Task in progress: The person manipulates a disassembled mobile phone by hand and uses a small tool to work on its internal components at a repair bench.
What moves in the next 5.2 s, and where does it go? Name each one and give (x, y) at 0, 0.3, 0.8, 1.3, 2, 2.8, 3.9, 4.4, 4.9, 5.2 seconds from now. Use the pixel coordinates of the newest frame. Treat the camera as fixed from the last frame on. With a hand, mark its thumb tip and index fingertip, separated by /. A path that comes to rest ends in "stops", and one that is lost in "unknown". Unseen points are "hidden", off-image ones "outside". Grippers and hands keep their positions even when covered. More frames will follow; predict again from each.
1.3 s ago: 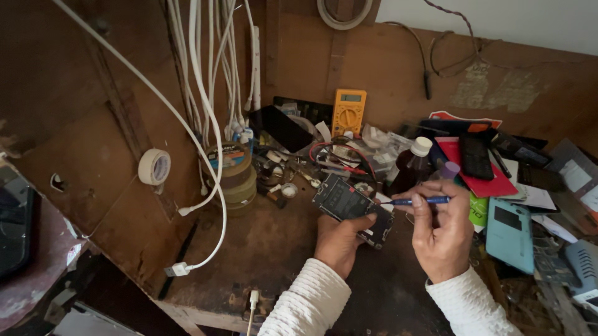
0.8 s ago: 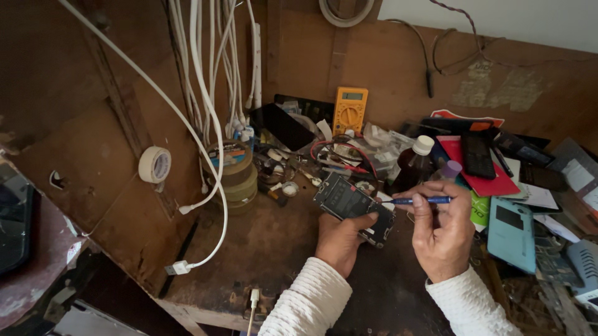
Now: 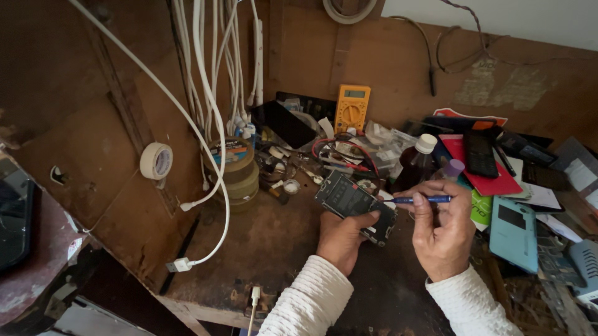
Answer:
small blue screwdriver: (419, 200) (414, 197) (410, 188) (408, 183) stops
right hand: (417, 197)/(433, 184) (407, 191)/(421, 186) (407, 191)/(416, 182) (401, 185)/(409, 175) (395, 185)/(405, 171) (391, 185)/(414, 172) (395, 189)/(409, 171) (395, 189)/(411, 174) (392, 185)/(416, 172) (392, 182)/(414, 171)

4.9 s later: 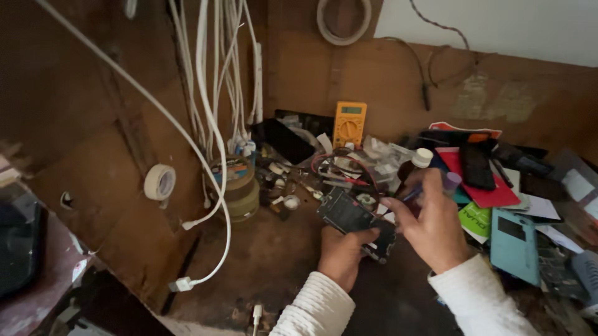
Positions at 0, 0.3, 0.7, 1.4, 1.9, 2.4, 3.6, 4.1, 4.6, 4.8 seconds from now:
disassembled black mobile phone: (357, 223) (357, 224) (358, 223) (359, 226) (354, 226) (365, 206) (366, 266) stops
small blue screwdriver: (404, 200) (403, 199) (402, 199) (405, 203) (409, 207) (430, 224) (424, 220) (420, 226) (429, 223) (423, 225)
left hand: (374, 231)/(370, 213) (374, 231)/(370, 212) (373, 232)/(370, 212) (378, 238)/(376, 214) (373, 234)/(368, 221) (360, 197)/(363, 189) (361, 239)/(361, 225) stops
right hand: (389, 200)/(411, 187) (389, 197)/(409, 187) (389, 197)/(411, 187) (387, 200)/(412, 191) (396, 201)/(419, 189) (418, 221)/(420, 240) (416, 231)/(422, 222) (413, 230)/(417, 227) (424, 227)/(433, 234) (416, 230)/(424, 230)

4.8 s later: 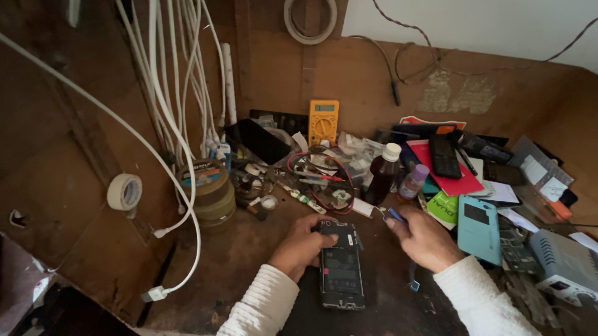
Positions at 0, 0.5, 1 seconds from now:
small blue screwdriver: (395, 216) (382, 210) (363, 209)
left hand: (336, 237)/(338, 222) (333, 243)/(336, 229) (324, 240)/(331, 220)
right hand: (389, 221)/(397, 220) (377, 214)/(378, 203) (354, 218)/(354, 221)

